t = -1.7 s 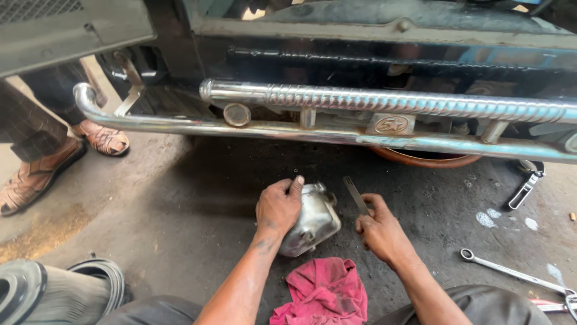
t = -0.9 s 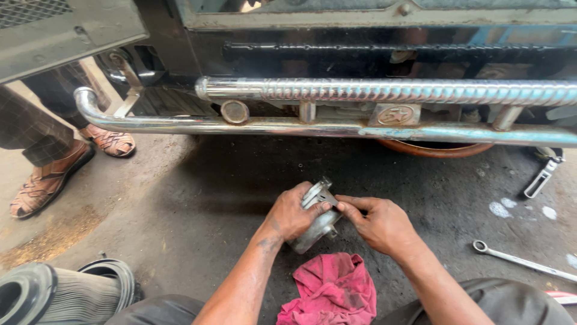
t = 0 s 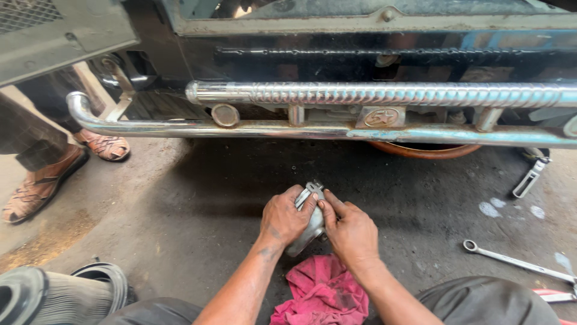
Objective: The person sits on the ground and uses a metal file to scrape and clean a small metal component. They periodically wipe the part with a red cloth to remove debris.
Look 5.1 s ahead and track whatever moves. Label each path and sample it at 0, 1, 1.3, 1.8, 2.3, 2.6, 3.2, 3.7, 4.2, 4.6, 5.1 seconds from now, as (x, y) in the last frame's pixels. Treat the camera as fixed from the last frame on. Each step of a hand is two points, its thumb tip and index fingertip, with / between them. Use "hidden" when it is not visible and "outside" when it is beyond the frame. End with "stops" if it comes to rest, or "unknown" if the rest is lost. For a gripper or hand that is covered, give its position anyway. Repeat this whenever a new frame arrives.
silver metal filter housing: (307, 221) (328, 238) (323, 233) stops
flat metal file blade: (317, 191) (372, 185) (372, 175) (370, 174) (347, 173) (368, 172) (355, 169) (343, 172) (366, 173) stops
left hand: (317, 195)/(308, 199) (344, 222)/(330, 218) (337, 213)/(322, 212) (339, 214)/(324, 211) (335, 214)/(324, 208) (340, 215)/(324, 209) (340, 219)/(325, 209) (338, 220)/(327, 205) (341, 224)/(325, 212) stops
right hand: (324, 206)/(329, 194) (357, 196)/(360, 190) (346, 196)/(346, 196) (343, 195)/(347, 195) (331, 200)/(332, 199) (342, 194)/(345, 192) (337, 193)/(337, 194) (331, 197)/(333, 197) (344, 195)/(342, 199) (343, 196)/(342, 198) (339, 196)/(338, 197)

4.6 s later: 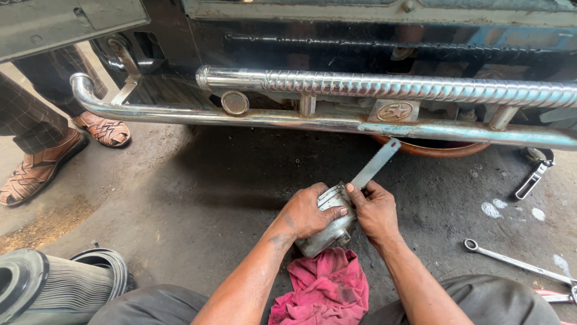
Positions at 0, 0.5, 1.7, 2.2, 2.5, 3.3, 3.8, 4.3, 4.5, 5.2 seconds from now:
silver metal filter housing: (326, 223) (325, 225) (325, 223) (324, 223) (325, 224) (325, 224) (323, 224) (323, 224) (327, 226) (314, 228)
flat metal file blade: (374, 165) (371, 166) (375, 165) (365, 163) (372, 161) (368, 160) (370, 162) (372, 162) (367, 171) (384, 177)

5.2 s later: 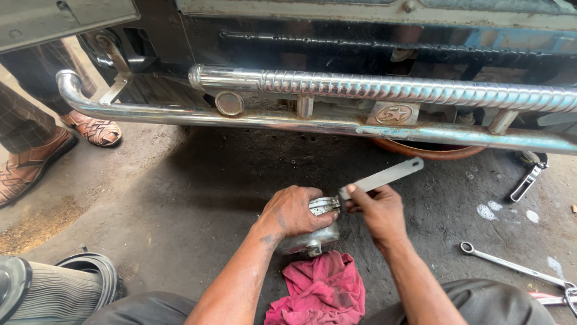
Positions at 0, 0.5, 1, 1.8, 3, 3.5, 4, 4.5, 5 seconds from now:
flat metal file blade: (381, 178) (376, 177) (372, 173) (381, 185) (368, 186) (366, 196) (371, 194) (362, 195) (369, 192)
right hand: (351, 189)/(352, 190) (343, 190)/(347, 184) (339, 187)/(340, 185) (345, 190)/(348, 184) (341, 186)/(343, 184) (341, 190)/(346, 186) (354, 193)/(350, 198) (346, 202)/(348, 208) (352, 191)/(347, 200)

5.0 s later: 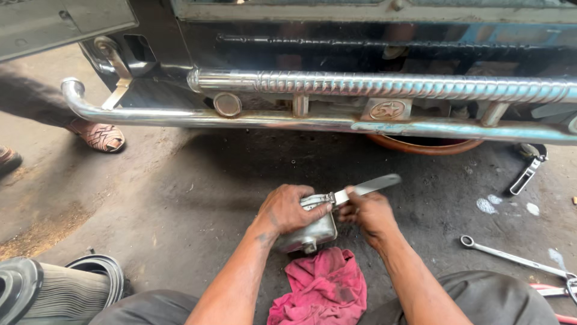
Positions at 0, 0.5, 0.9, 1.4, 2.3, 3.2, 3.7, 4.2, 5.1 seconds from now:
silver metal filter housing: (307, 227) (307, 227) (306, 227) (310, 226) (310, 226) (312, 225) (311, 227) (309, 223) (323, 194)
left hand: (328, 209)/(313, 206) (324, 201)/(313, 200) (324, 201)/(310, 205) (324, 201)/(311, 201) (322, 201)/(311, 202) (325, 200)/(314, 195) (323, 204)/(312, 204) (322, 201)/(312, 201) (318, 200)/(314, 195)
right hand: (349, 189)/(345, 198) (339, 194)/(338, 202) (337, 193)/(336, 201) (335, 192)/(337, 197) (338, 198)/(339, 199) (338, 198)/(340, 198) (338, 197)/(339, 201) (334, 200)/(333, 200) (360, 181)/(352, 174)

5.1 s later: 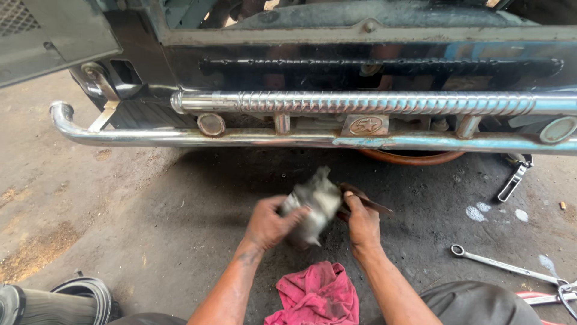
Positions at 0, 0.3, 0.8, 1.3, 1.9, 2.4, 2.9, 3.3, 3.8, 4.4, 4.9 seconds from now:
flat metal file blade: (366, 200) (357, 188) (354, 231) hidden hidden hidden (344, 198) (343, 194) (347, 192) (338, 200) (344, 192)
left hand: (307, 213)/(304, 208) (316, 218)/(314, 215) (301, 223)/(303, 210) stops
right hand: (350, 193)/(342, 186) (347, 192)/(349, 179) (344, 204)/(340, 196) (312, 204)/(314, 193) (316, 202)/(315, 194) (313, 200)/(314, 192) (311, 202)/(311, 193) (311, 204)/(312, 195) (314, 205)/(311, 198) (309, 206)/(307, 194) (317, 205)/(311, 195)

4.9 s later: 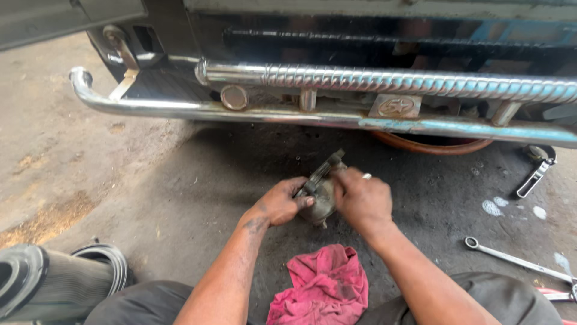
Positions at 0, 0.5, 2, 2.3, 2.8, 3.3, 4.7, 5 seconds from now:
silver metal filter housing: (320, 190) (320, 192) (325, 174) (325, 175) (327, 176) (328, 178) (330, 183) (331, 185)
flat metal file blade: (363, 176) hidden hidden (331, 243) (326, 229) (327, 228) (345, 233) hidden
left hand: (314, 202)/(318, 191) (312, 204)/(318, 190) (324, 197)/(330, 183) (323, 198)/(329, 188) stops
right hand: (334, 188)/(329, 177) (333, 184)/(333, 176) (331, 192)/(335, 172) (330, 202)/(333, 185) (334, 193)/(339, 178) (333, 205)/(350, 181) (339, 201)/(337, 178) (346, 201)/(344, 181)

